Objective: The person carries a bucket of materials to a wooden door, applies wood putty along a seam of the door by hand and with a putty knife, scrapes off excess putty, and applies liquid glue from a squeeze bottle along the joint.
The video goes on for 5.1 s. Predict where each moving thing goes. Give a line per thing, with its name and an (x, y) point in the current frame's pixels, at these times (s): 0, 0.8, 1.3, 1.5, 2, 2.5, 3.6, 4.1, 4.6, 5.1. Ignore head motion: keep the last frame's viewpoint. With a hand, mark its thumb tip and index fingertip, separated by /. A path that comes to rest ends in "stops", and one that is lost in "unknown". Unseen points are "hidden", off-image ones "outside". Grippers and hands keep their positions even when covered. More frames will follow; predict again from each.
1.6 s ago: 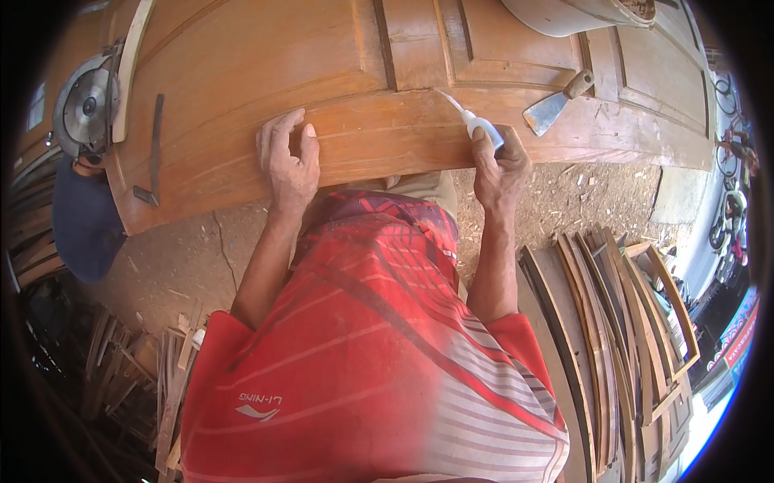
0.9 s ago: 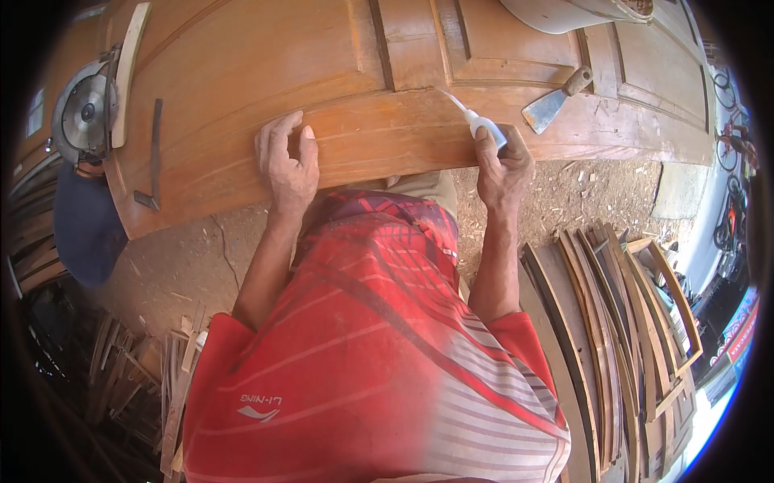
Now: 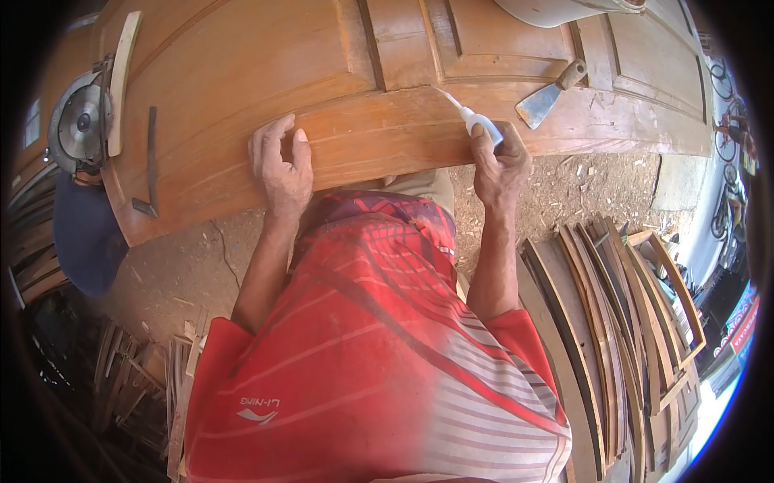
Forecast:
white squeeze glue bottle with long nozzle: (481, 127) (485, 127) (489, 127) (488, 127) (488, 127) (490, 125) (490, 124) (491, 122) (498, 132) (499, 134)
right hand: (474, 124)/(477, 126) (478, 125)/(479, 124) (483, 124)/(485, 124) (481, 124)/(484, 125) (482, 124)/(483, 124) (485, 121)/(487, 123) (484, 119)/(485, 123) (484, 120)/(486, 122) (493, 127)/(493, 130) (495, 129)/(496, 135)

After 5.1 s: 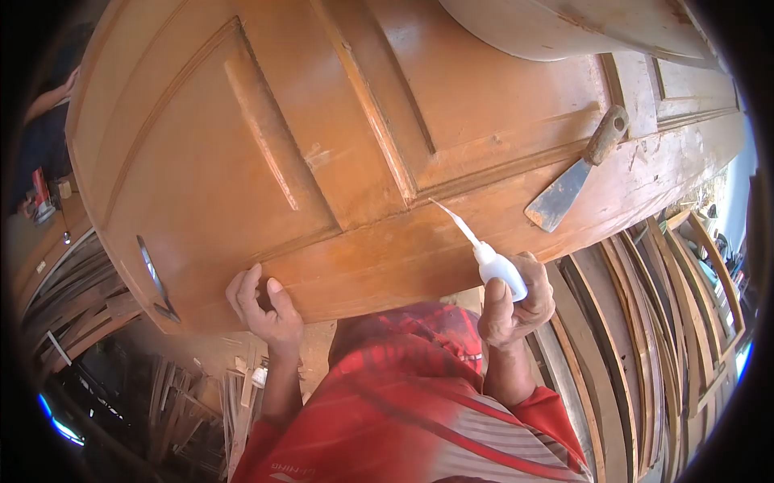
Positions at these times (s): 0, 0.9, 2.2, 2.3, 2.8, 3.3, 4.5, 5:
white squeeze glue bottle with long nozzle: (498, 270) (489, 268) (684, 174) (683, 171) (679, 177) (669, 179) (670, 174) (666, 172)
left hand: (270, 282)/(254, 265) (272, 281)/(255, 264) (523, 225)/(525, 197) (521, 221)/(523, 196) (532, 218)/(526, 196) stops
right hand: (489, 274)/(497, 261) (477, 269)/(485, 258) (690, 174)/(676, 169) (688, 173)/(675, 169) (682, 176)/(671, 172) (668, 182)/(661, 175) (670, 175)/(661, 170) (665, 174)/(656, 169)

